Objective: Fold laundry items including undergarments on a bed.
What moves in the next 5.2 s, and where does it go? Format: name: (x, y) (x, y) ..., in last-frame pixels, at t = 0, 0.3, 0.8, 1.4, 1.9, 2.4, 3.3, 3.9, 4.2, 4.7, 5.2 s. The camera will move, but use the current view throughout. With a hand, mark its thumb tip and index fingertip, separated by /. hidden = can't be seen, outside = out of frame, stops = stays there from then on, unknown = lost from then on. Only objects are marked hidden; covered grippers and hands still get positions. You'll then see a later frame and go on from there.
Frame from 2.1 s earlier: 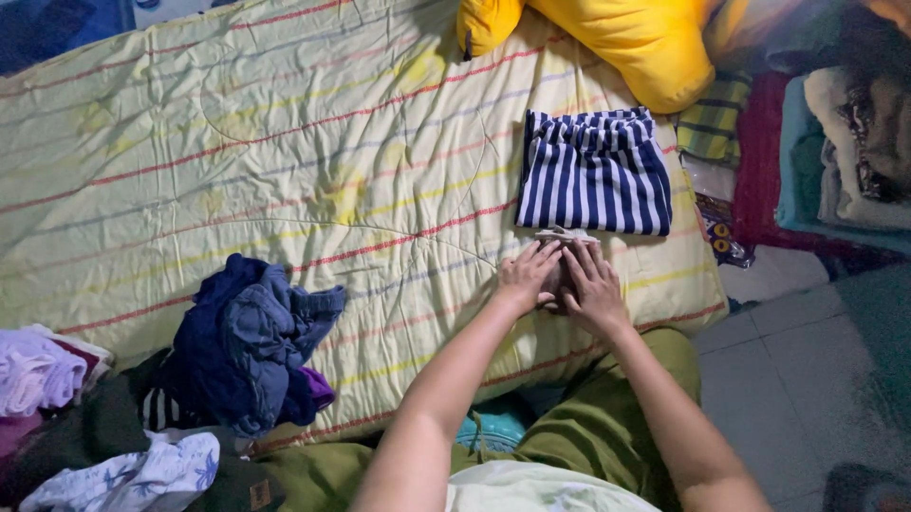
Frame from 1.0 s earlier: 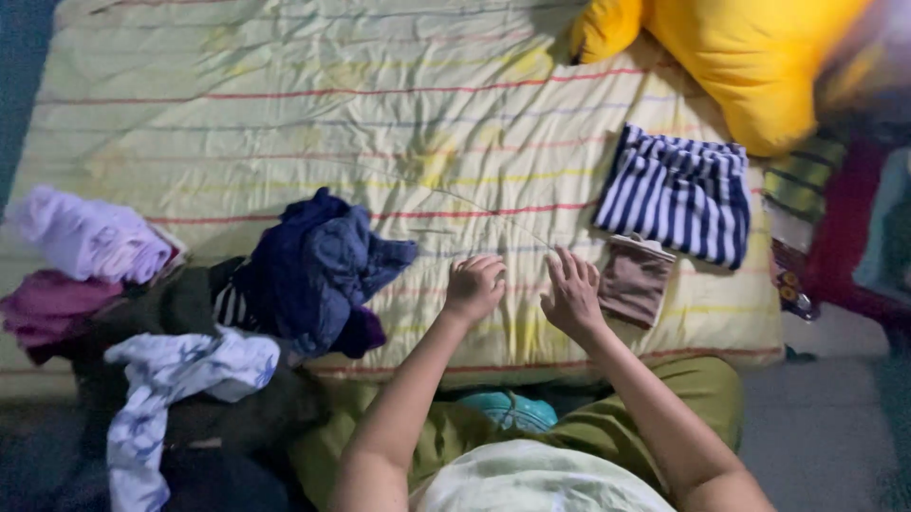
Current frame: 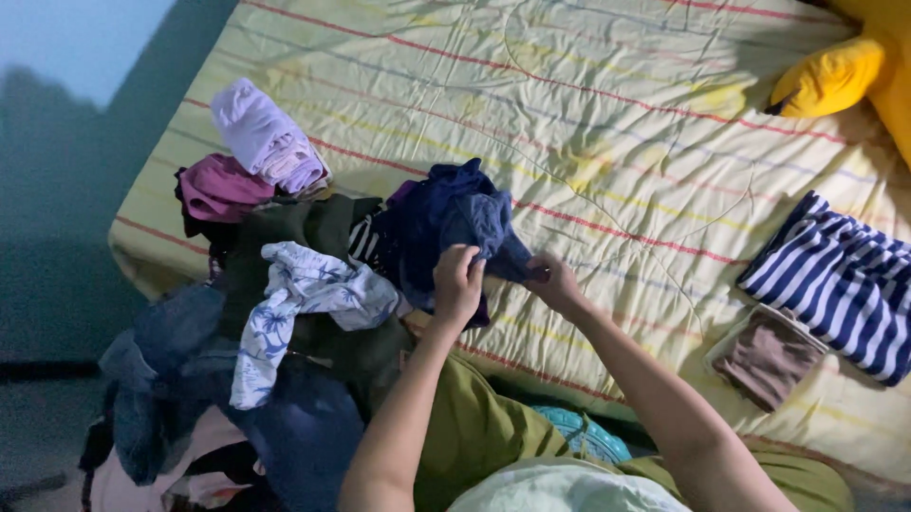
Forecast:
slate blue briefs: (495, 242) (518, 263) (563, 279) (644, 283) (612, 288) (622, 312) (594, 299) (610, 285) (606, 290) (583, 293) (569, 302)
dark navy garment: (424, 220) (424, 220) (464, 221) (442, 206) (381, 217) stops
left hand: (483, 259)/(476, 249) (533, 280)/(537, 274) (480, 257)/(461, 227) (419, 224)/(399, 207) (500, 244)/(503, 220) (579, 300)/(579, 309) (563, 256)/(552, 252) (631, 285)/(589, 210) (605, 262)/(550, 199) (502, 216)/(510, 237) (503, 248)/(493, 255)
right hand: (524, 284)/(523, 268) (533, 286)/(526, 274) (603, 280)/(593, 254) (702, 278)/(677, 256) (666, 289)/(635, 256) (667, 299)/(657, 286) (670, 330)/(662, 331) (664, 341)/(649, 316) (665, 323)/(665, 314) (693, 332)/(685, 325) (661, 336)/(669, 320)

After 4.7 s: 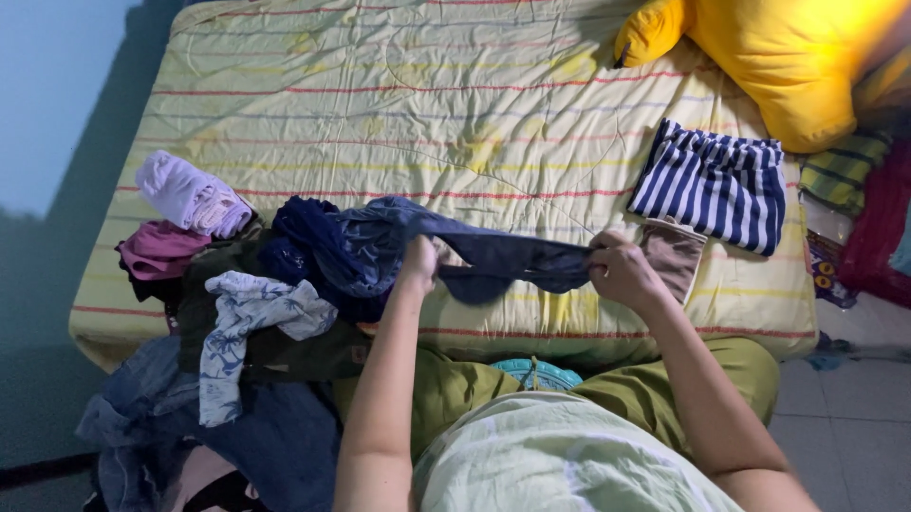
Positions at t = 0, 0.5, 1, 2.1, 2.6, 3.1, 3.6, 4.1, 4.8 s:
slate blue briefs: (501, 260) (493, 272) (503, 284) (527, 228) (531, 258) (519, 261) stops
left hand: (424, 220)/(436, 236) (434, 247)/(430, 258) (467, 280)/(437, 305) (435, 230)/(415, 216) (432, 236)/(431, 221) (481, 280)/(477, 263) (527, 311)/(514, 304) (504, 291)/(506, 286) (517, 327)/(512, 302)
right hand: (599, 264)/(592, 261) (569, 274)/(570, 258) (604, 247)/(593, 248) (626, 220)/(640, 207) (640, 224)/(639, 209) (568, 271)/(559, 264) (522, 296)/(525, 303) (548, 278)/(546, 278) (547, 299)/(546, 298)

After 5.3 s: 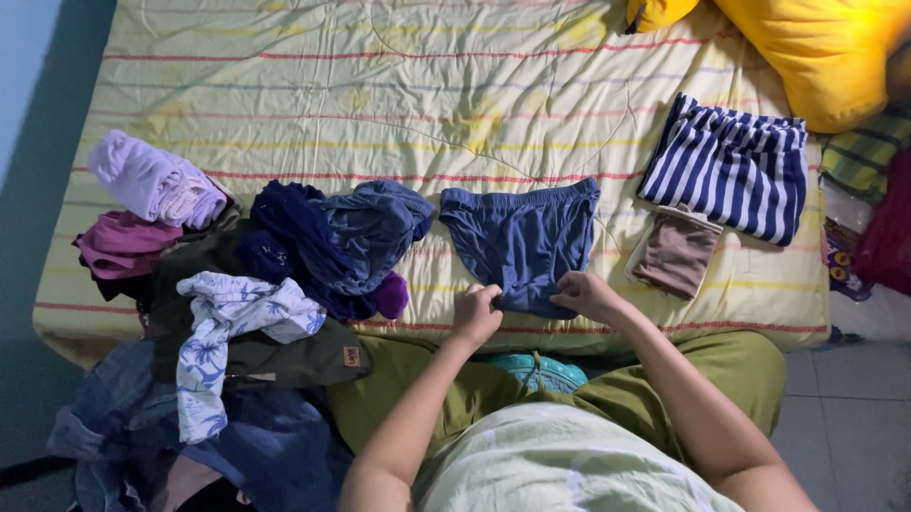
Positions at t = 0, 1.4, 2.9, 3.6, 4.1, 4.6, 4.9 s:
slate blue briefs: (521, 243) (525, 258) (536, 222) (522, 237) (523, 244) (527, 240) (524, 260)
left hand: (497, 310)/(500, 292) (499, 334)/(529, 321) (496, 216)/(494, 185) (430, 252)/(439, 244) (450, 272)/(444, 283) (456, 254)/(449, 254) (441, 277)/(439, 281)
right hand: (552, 300)/(558, 292) (566, 348)/(525, 311) (586, 218)/(576, 195) (617, 248)/(613, 229) (589, 279)/(594, 273) (587, 266)/(588, 246) (594, 280)/(593, 261)

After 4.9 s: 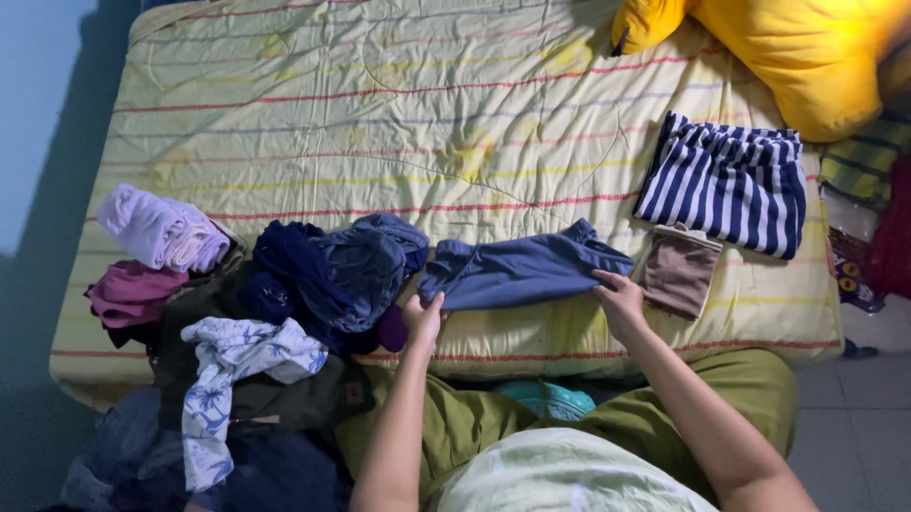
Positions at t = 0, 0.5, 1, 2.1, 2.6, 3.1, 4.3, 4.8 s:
slate blue briefs: (522, 270) (519, 294) (493, 300) (475, 298) (478, 300) (479, 304) (496, 304) (507, 299)
left hand: (442, 291)/(440, 295) (462, 306)/(438, 289) (535, 311)/(546, 276) (509, 298)/(518, 289) (522, 294)/(525, 284) (520, 277)/(515, 279) (511, 296)/(502, 280) (538, 304)/(519, 279)
right hand: (592, 287)/(591, 268) (594, 302)/(592, 276) (575, 321)/(574, 280) (556, 311)/(549, 289) (537, 319)/(526, 277) (535, 323)/(515, 284) (519, 330)/(522, 278) (535, 310)/(528, 272)

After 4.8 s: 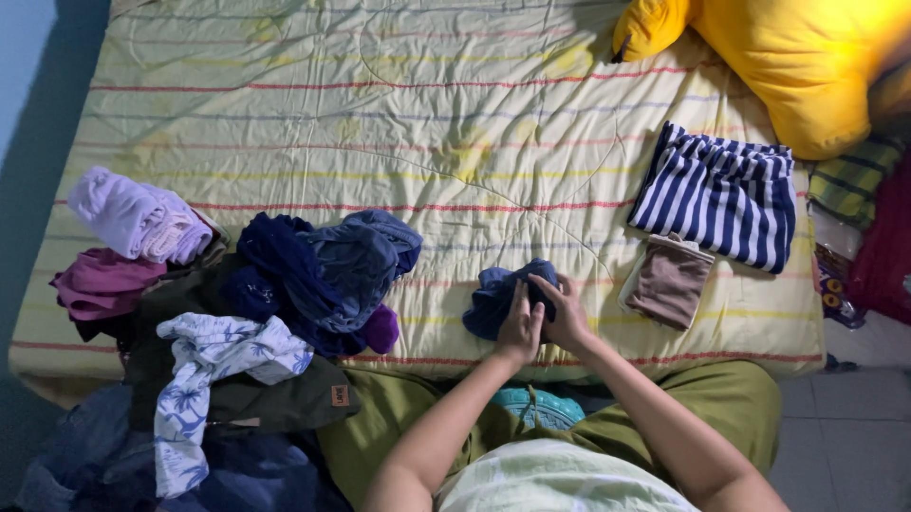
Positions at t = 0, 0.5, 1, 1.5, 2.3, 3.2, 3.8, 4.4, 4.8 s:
slate blue briefs: (510, 299) (506, 295) (548, 300) (638, 303) (681, 315) (666, 314) (767, 321) (742, 313) (755, 305)
left hand: (541, 305)/(522, 280) (513, 291)/(505, 282) (540, 278)/(540, 270) (625, 275)/(618, 262) (665, 296)/(678, 280) (651, 290)/(652, 272) (709, 332)/(737, 290) (674, 333)/(699, 325) (629, 318)/(622, 321)
right hand: (537, 311)/(533, 273) (515, 325)/(518, 279) (554, 287)/(555, 272) (641, 289)/(642, 269) (722, 286)/(685, 281) (657, 322)/(641, 305) (745, 330)/(773, 294) (725, 329)/(739, 291) (691, 290)/(689, 286)

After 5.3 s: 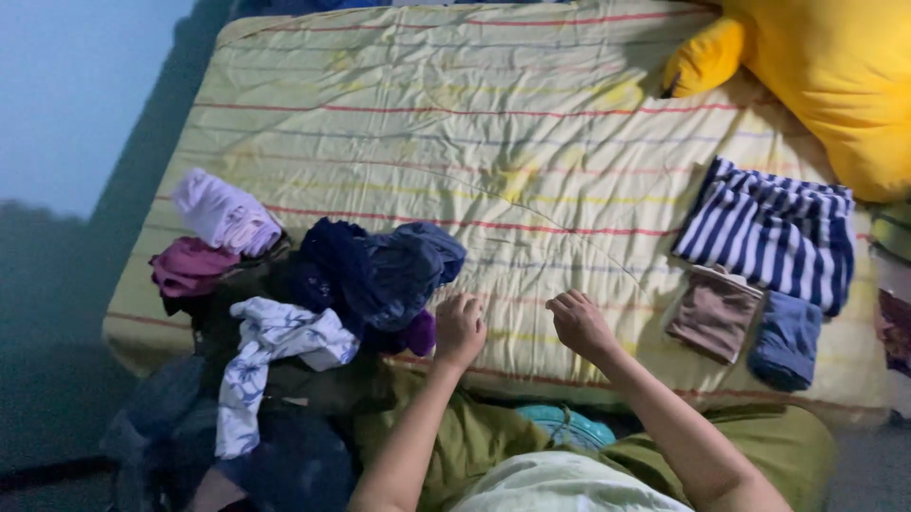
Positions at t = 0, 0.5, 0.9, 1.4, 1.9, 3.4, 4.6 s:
slate blue briefs: (403, 269) (403, 269) (432, 267) (443, 269) (453, 266) (534, 308) (529, 320)
dark navy garment: (329, 266) (329, 266) (329, 266) (353, 266) (361, 266) (369, 274) (369, 274)
left hand: (482, 312)/(478, 303) (452, 310)/(446, 293) (494, 304)/(490, 294) (411, 298)/(409, 284) (377, 291)/(388, 278) (526, 299)/(539, 283) (480, 274)/(487, 261)
right hand: (557, 312)/(548, 306) (506, 313)/(498, 298) (487, 283)/(471, 276) (499, 283)/(486, 284) (519, 258)/(503, 258) (543, 328)/(537, 301) (582, 294)/(568, 292)

